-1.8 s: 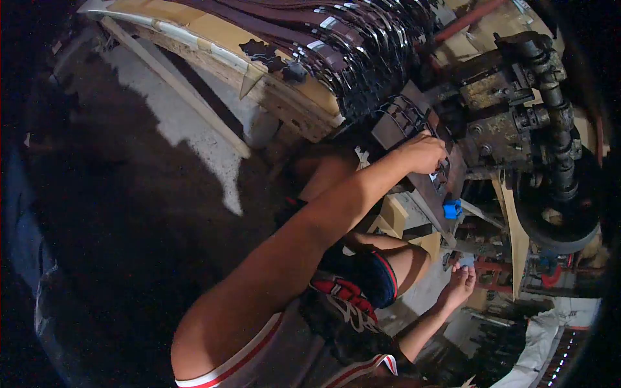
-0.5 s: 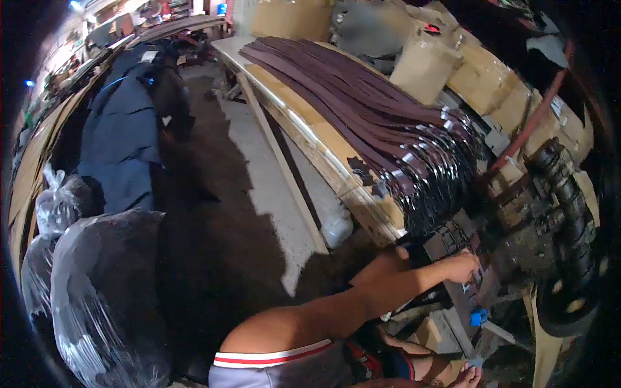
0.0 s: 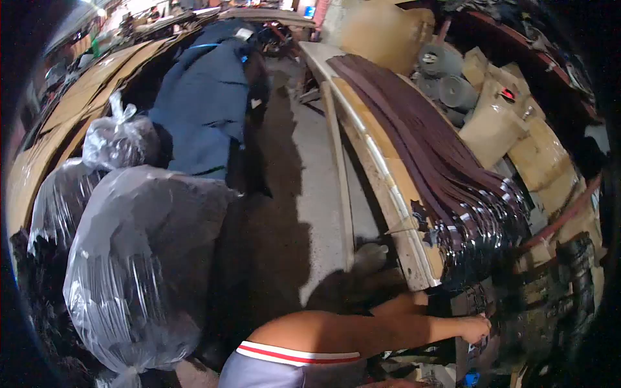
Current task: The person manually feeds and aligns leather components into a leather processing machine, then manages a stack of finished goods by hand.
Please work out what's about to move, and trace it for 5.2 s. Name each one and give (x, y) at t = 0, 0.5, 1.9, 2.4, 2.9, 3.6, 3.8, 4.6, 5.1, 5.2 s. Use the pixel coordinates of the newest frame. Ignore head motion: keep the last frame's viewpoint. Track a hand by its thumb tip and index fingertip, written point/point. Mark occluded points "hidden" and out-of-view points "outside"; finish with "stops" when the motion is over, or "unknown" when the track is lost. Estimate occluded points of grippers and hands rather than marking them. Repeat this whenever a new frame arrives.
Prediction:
blue cutting die: (472, 379) (472, 379) (472, 379) (472, 379) (472, 379) (473, 380) outside outside outside outside
small gray leather cutout: hidden hidden outside outside (468, 379) hidden hidden hidden hidden hidden
small gray leather cutout: hidden hidden hidden hidden hidden hidden (467, 386) outside hidden hidden

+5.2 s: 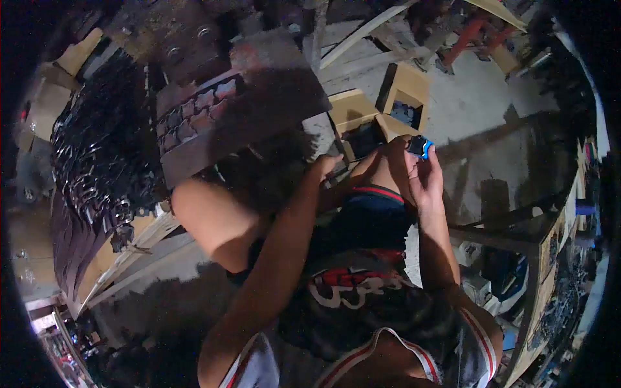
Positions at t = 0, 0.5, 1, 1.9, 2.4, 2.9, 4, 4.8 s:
blue cutting die: (421, 147) (392, 135) (253, 124) (241, 122) (242, 123) (241, 121) hidden (238, 119)
perforated leather scrap strip: (200, 110) (200, 110) (200, 110) (200, 110) (200, 110) (200, 110) (139, 122) (510, 213)
bunch of dark leather cutouts: (121, 239) (121, 239) (121, 239) (126, 231) (130, 234) (137, 238) (238, 205) (264, 195)
left hand: (342, 153)/(335, 156) (344, 162)/(340, 151) (355, 156)/(351, 147) (131, 222)/(107, 243) (136, 228)/(118, 231) (135, 248)/(128, 233) (218, 201)/(230, 192) (262, 194)/(271, 194)
right hand: (433, 145)/(420, 142) (397, 139)/(386, 131) (248, 148)/(231, 109) (234, 140)/(223, 114) (236, 139)/(225, 113) (240, 136)/(229, 111) (126, 139)/(132, 131) unknown

